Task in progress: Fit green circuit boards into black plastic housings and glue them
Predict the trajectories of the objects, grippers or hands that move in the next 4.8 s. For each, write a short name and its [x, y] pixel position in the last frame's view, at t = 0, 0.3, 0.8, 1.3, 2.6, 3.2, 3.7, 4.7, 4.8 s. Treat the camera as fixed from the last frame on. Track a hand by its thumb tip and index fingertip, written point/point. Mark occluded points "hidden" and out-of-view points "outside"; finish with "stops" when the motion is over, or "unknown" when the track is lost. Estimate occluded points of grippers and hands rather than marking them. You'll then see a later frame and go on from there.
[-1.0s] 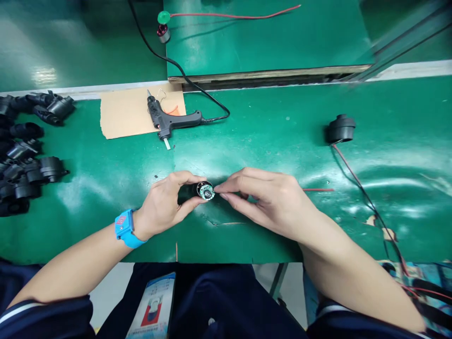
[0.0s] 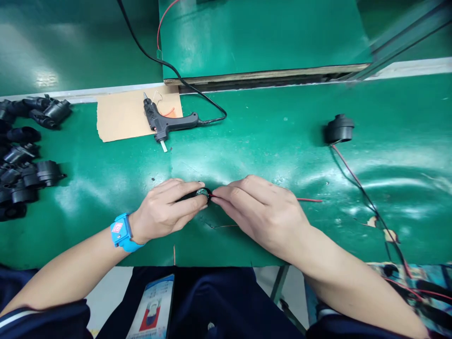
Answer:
black plastic housing: [198, 196] [194, 198] [247, 148] hidden [354, 115] stops
black plastic housing: [57, 113] [57, 113] [57, 113] [57, 113] [57, 113] [57, 113] [57, 113] [63, 129] [73, 142]
green circuit board with coil and red wire: hidden hidden hidden hidden hidden outside [258, 11] [204, 192] [205, 195]
left hand: [200, 207]/[207, 202] [198, 209]/[202, 210] [197, 198]/[194, 161] [199, 205]/[205, 178] [203, 211]/[208, 187] [202, 211]/[207, 189] [200, 208]/[207, 190] [77, 131]/[73, 120] [87, 148]/[81, 133]
right hand: [219, 199]/[215, 196] [216, 201]/[209, 196] [260, 159]/[262, 150] [309, 90]/[320, 81] outside [182, 11]/outside [241, 15]/[247, 17] [203, 202]/[203, 174] [206, 209]/[206, 180]

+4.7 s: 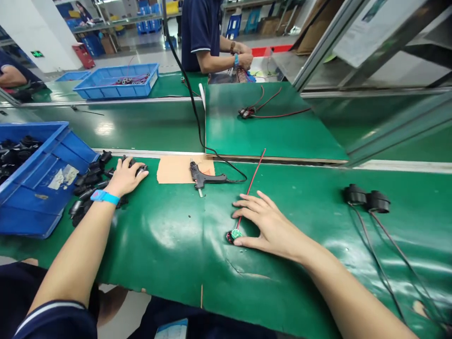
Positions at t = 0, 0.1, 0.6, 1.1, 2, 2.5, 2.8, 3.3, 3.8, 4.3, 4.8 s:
black plastic housing: [139, 169] [143, 179] [198, 209] [206, 218] [223, 227] [223, 232] [225, 237] [223, 233] [223, 239] stops
green circuit board with coil and red wire: [233, 234] [235, 237] [237, 243] [236, 236] [232, 226] [233, 225] [234, 224] [234, 225] [237, 223] [237, 224] [233, 228]
left hand: [147, 172]/[144, 165] [150, 184]/[147, 173] [205, 217]/[194, 201] [209, 224]/[212, 214] [234, 232]/[224, 225] [232, 236]/[228, 230] [230, 235]/[229, 233] [234, 238]/[227, 231] [232, 239]/[235, 232] [230, 238]/[233, 232] [229, 236]/[228, 233]
right hand: [233, 243]/[232, 220] [235, 250]/[235, 225] [245, 239]/[233, 236] [240, 236]/[234, 235] [231, 231]/[231, 228] [235, 228]/[233, 233] [238, 229]/[234, 231] [237, 226]/[236, 231] [240, 225]/[238, 231] [236, 231]/[239, 231] [236, 228]/[237, 232]

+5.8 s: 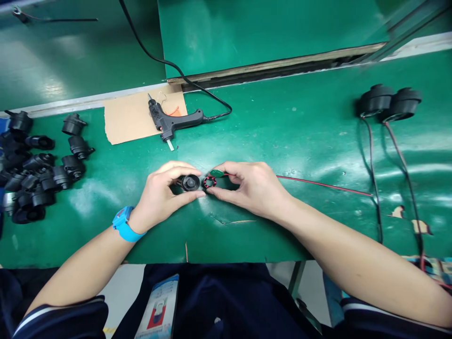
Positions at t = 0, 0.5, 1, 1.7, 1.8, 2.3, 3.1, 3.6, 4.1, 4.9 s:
black plastic housing: [188, 184] [193, 196] [199, 195] [201, 194] [201, 194] [201, 190] [201, 196] [203, 190] [203, 191] [212, 191]
green circuit board with coil and red wire: [210, 180] [213, 192] [211, 195] [215, 189] [214, 190] [213, 185] [216, 185] [213, 179] [212, 184] [214, 183]
left hand: [204, 196]/[201, 176] [196, 204]/[215, 192] [211, 205]/[210, 192] [213, 207]/[213, 188] [213, 206]/[212, 188] [213, 204]/[210, 186] [210, 200]/[210, 193] [215, 200]/[209, 184] [216, 201]/[208, 184] [213, 202]/[215, 190]
right hand: [211, 188]/[212, 180] [214, 200]/[213, 184] [213, 203]/[206, 188] [229, 183]/[225, 186] [229, 185]/[220, 185] [228, 189]/[210, 172] [213, 198]/[203, 177] [218, 186]/[216, 172] [223, 183]/[223, 184] [225, 183]/[226, 186]

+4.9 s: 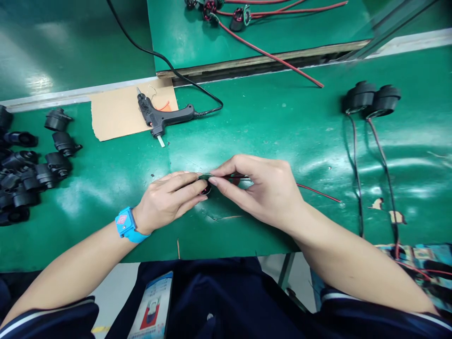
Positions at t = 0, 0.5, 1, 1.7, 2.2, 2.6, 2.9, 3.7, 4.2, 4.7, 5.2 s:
black plastic housing: [203, 187] [195, 186] [197, 188] [195, 186] [193, 188] [194, 189] [208, 180] [317, 101] stops
green circuit board with coil and red wire: [205, 179] [201, 182] [200, 185] [202, 183] [202, 186] [202, 187] [214, 181] hidden hidden hidden hidden
green circuit board with coil and red wire: [213, 18] [213, 18] [213, 18] [213, 18] [213, 18] [213, 18] [213, 18] [211, 9] [205, 17] [202, 183] [203, 188]
left hand: [204, 198]/[206, 186] [207, 200]/[195, 172] [205, 198]/[201, 184] [204, 195]/[205, 189] [203, 194]/[201, 196] [204, 196]/[206, 195] [207, 201]/[201, 171] [205, 201]/[208, 189] [208, 203]/[209, 181] [182, 180]/[190, 166] [194, 189]/[196, 173]
right hand: [215, 179]/[216, 181] [215, 180]/[213, 183] [220, 193]/[206, 188] [221, 187]/[220, 191] [221, 191]/[217, 190] [224, 192]/[220, 184] [213, 188]/[215, 175] [205, 22]/[218, 4] [192, 23]/[200, 16] [203, 197]/[184, 168] [215, 190]/[204, 182]

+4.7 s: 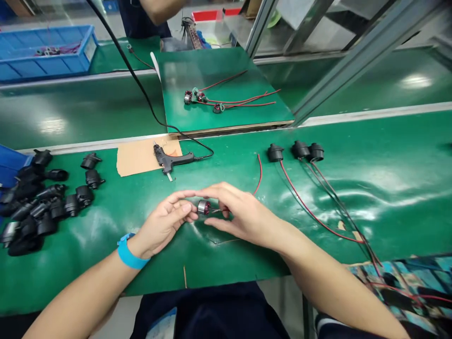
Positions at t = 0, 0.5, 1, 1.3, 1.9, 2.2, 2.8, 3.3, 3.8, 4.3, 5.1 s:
black plastic housing: [94, 179] [94, 179] [94, 179] [94, 179] [94, 179] [94, 179] [94, 179] [112, 176] [198, 209] [192, 211] [192, 211]
green circuit board with coil and red wire: [206, 207] [207, 211] [202, 211] [203, 214] [201, 208] [202, 209] [204, 209] [206, 204] [220, 192] [206, 208] [201, 210]
left hand: [192, 204]/[196, 195] [200, 212]/[200, 201] [200, 214]/[191, 199] [200, 216]/[192, 199] [198, 212]/[194, 203] [199, 213]/[200, 206] [165, 184]/[162, 175] [121, 180]/[114, 171] [196, 218]/[200, 202] [200, 217]/[195, 208] [201, 221]/[197, 208]
right hand: [207, 218]/[193, 195] [215, 212]/[207, 207] [205, 206]/[196, 203] [202, 213]/[198, 210] [208, 206]/[203, 204] [208, 206]/[203, 203] [201, 216]/[198, 203] [204, 211]/[201, 197] [216, 202]/[217, 185] [204, 217]/[202, 203] [212, 207]/[203, 193]

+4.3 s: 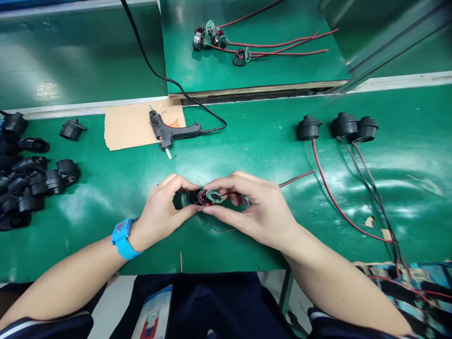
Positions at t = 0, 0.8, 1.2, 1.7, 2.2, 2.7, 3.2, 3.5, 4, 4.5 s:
black plastic housing: [192, 198] [193, 198] [197, 204] [196, 205] [196, 202] [196, 202] [197, 202] [195, 203] [251, 143] [291, 117]
green circuit board with coil and red wire: [242, 57] [242, 57] [242, 57] [242, 57] [242, 57] [242, 57] [242, 57] [242, 57] [242, 57] [243, 46]
left hand: [202, 204]/[196, 194] [203, 208]/[198, 193] [205, 210]/[203, 198] [198, 208]/[204, 201] [206, 212]/[200, 197] [207, 212]/[204, 195] [203, 212]/[210, 205] [202, 210]/[204, 214] [264, 165]/[268, 164] [244, 57]/[248, 29]
right hand: [207, 207]/[205, 190] [217, 194]/[208, 177] [214, 209]/[198, 186] [206, 212]/[195, 187] [218, 204]/[217, 194] [219, 205]/[225, 207] [224, 204]/[226, 209] [219, 205]/[213, 204] [290, 156]/[288, 151] [291, 150]/[285, 151]

